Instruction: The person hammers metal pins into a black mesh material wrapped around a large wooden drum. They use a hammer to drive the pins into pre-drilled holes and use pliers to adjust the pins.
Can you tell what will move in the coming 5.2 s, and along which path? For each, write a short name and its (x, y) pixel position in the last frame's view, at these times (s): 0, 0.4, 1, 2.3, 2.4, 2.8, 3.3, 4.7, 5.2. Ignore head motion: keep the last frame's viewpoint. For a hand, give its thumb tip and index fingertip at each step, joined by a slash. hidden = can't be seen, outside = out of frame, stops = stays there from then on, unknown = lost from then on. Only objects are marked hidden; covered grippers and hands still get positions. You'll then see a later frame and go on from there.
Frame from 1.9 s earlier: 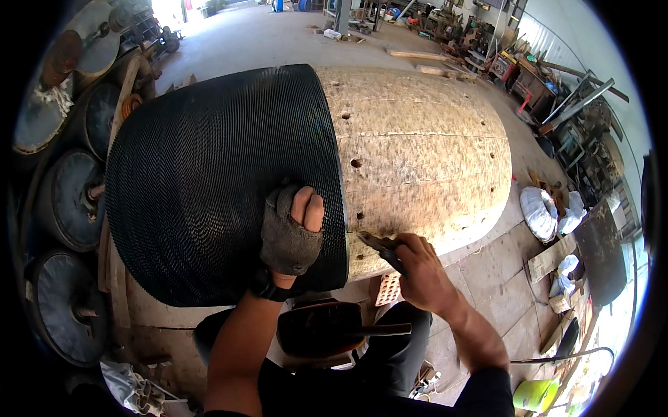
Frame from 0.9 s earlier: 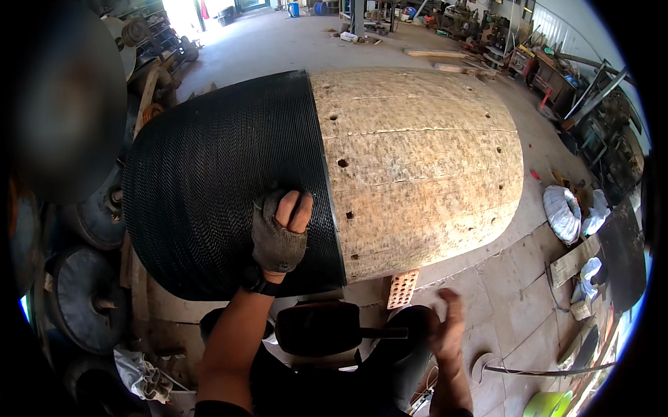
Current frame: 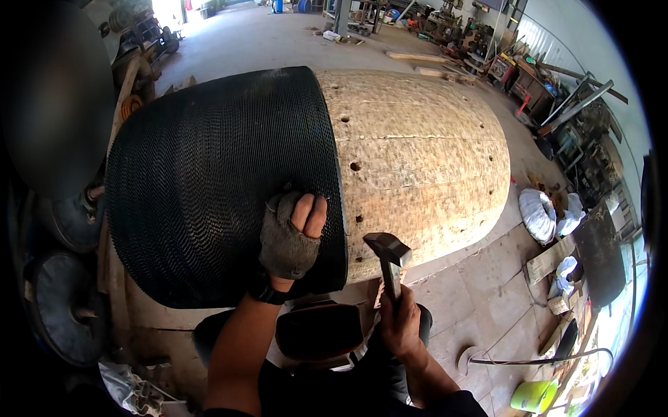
steel hammer: (389, 266) (379, 257) (410, 279) (405, 291) (410, 292) (370, 267) (394, 286) (372, 286) (373, 289)
large wooden drum half wrapped in black mesh: (313, 181) (313, 181) (313, 181) (313, 181) (313, 181) (313, 181) (317, 185) (320, 201) (320, 201)
left hand: (312, 212)/(323, 198) (313, 213)/(323, 198) (315, 213)/(323, 199) (313, 214)/(323, 200) (311, 213)/(321, 198) (311, 213)/(324, 197) (307, 207)/(322, 188) (354, 275)/(353, 244) (354, 333)/(351, 316)
right hand: (385, 299)/(393, 286) (383, 290)/(389, 283) (396, 294)/(395, 292) (388, 301)/(385, 300) (383, 295)/(384, 289) (375, 293)/(381, 281) (379, 304)/(389, 292) (371, 313)/(380, 305) (374, 318)/(381, 311)

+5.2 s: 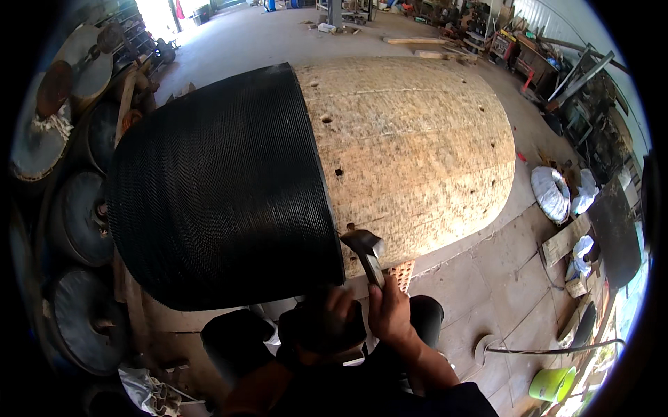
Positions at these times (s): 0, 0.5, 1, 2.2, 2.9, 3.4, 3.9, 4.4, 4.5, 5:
steel hammer: (368, 260) (365, 254) (397, 276) (379, 270) (376, 285) (372, 285) (371, 281) (384, 291) (373, 283) (405, 299)
left hand: (351, 311)/(346, 290) (357, 336)/(355, 328) (357, 331)/(354, 328) (287, 225)/(296, 213) (337, 281)/(341, 263) (344, 272)/(345, 248) (348, 276)/(339, 246) (356, 339)/(348, 325) (359, 339)/(350, 328) (357, 336)/(353, 328)
right hand: (371, 292)/(379, 284) (373, 285)/(379, 277) (378, 292)/(381, 285) (376, 297)/(382, 295) (376, 312)/(381, 311) (372, 312)/(378, 308) (374, 312)/(382, 305) (381, 314)/(386, 306) (376, 310)/(382, 305) (386, 316)/(389, 310)

